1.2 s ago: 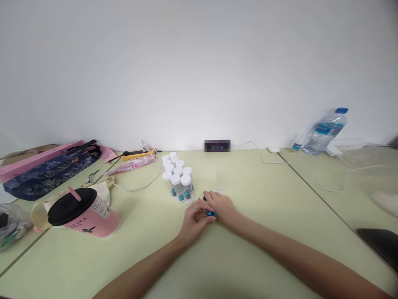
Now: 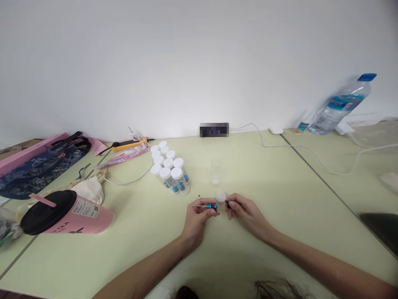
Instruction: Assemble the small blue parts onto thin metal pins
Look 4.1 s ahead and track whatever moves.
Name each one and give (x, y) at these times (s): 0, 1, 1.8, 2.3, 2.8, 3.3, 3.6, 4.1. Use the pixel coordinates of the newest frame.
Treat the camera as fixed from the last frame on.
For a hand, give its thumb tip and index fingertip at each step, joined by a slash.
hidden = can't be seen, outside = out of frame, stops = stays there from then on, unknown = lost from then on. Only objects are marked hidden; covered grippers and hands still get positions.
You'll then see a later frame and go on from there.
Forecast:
blue metal part with thin pins: (211, 206) (217, 212) (219, 217) (221, 220) (216, 210) (219, 215) stops
small black T-shaped key: (228, 205) (227, 211) (228, 217) (230, 223) (224, 210) (226, 216) stops
left hand: (217, 210)/(215, 203) (218, 216)/(218, 208) (220, 222)/(220, 214) (221, 227)/(222, 217) (215, 214)/(216, 207) (219, 220)/(219, 211) stops
right hand: (228, 202)/(225, 207) (230, 215)/(226, 209) (231, 223)/(228, 217) (232, 219)/(233, 228) (241, 218)/(225, 209) (229, 216)/(231, 220) (228, 218)/(228, 217) (228, 221)/(229, 221)

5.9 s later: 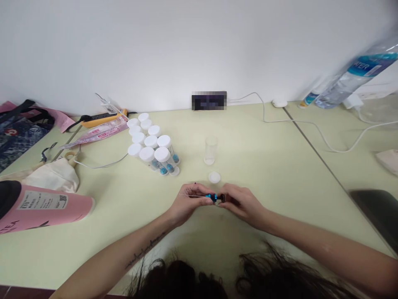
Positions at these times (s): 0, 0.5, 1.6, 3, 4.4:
right hand: (220, 203)/(222, 203) (223, 200)/(221, 196) (225, 204)/(228, 207) (225, 196)/(227, 204) (222, 203)/(223, 201)

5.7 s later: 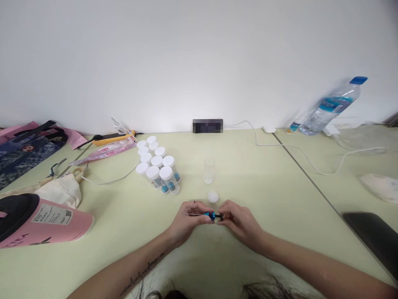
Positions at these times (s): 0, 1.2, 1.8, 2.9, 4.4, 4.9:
right hand: (220, 219)/(220, 218) (221, 218)/(220, 218) (222, 217)/(216, 212) (223, 214)/(221, 222) (220, 208)/(224, 221) (217, 215)/(221, 220)

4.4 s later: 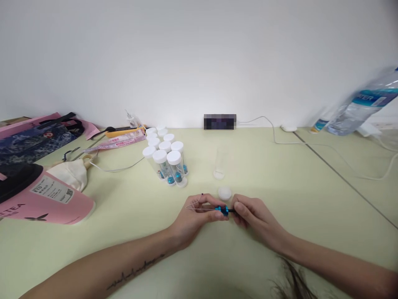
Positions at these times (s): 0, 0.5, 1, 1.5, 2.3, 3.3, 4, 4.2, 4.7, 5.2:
small black T-shaped key: (232, 211) (230, 212) (229, 211) (230, 213) (229, 213) (230, 208) (230, 214) (232, 212) (227, 204) (230, 208)
left hand: (223, 215)/(222, 206) (222, 215)/(222, 209) (221, 215)/(221, 207) (222, 216)/(221, 209) (222, 216)/(222, 208) (220, 212)/(220, 204) (222, 216)/(222, 208) (221, 214)/(221, 207) (218, 207)/(218, 201) (221, 212)/(220, 206)
right hand: (235, 201)/(239, 220) (232, 210)/(235, 218) (232, 210)/(235, 219) (231, 213)/(235, 220) (229, 213)/(238, 223) (230, 213)/(231, 210) (230, 213)/(236, 221) (229, 216)/(233, 214) (232, 208)/(229, 200) (231, 210)/(232, 214)

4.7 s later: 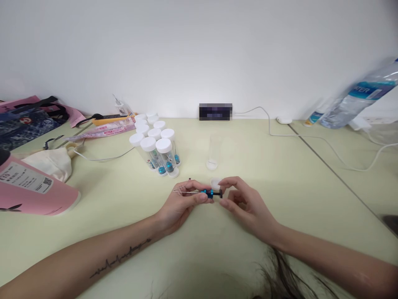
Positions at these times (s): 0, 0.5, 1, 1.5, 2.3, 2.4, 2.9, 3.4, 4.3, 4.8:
small black T-shaped key: (218, 194) (220, 197) (221, 199) (220, 196) (221, 200) (221, 199) (220, 197) (220, 202) (221, 196) (221, 199)
right hand: (223, 197)/(220, 190) (222, 199)/(223, 203) (221, 201)/(223, 206) (221, 200)/(221, 199) (220, 203)/(223, 200) (222, 201)/(222, 196) (222, 200)/(224, 200) (221, 201)/(228, 211) (223, 199)/(222, 195) (223, 203)/(220, 197)

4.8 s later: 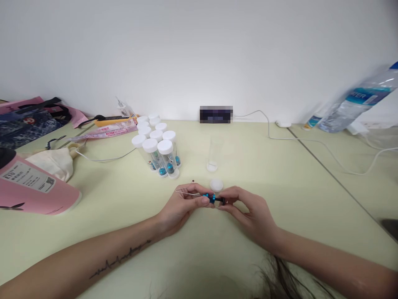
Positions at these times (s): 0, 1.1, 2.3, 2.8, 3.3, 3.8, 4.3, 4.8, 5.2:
right hand: (223, 204)/(220, 199) (229, 195)/(223, 207) (236, 197)/(218, 190) (227, 196)/(224, 210) (223, 198)/(221, 202) (223, 202)/(222, 202) (228, 194)/(220, 199) (233, 194)/(218, 189) (232, 192)/(219, 196)

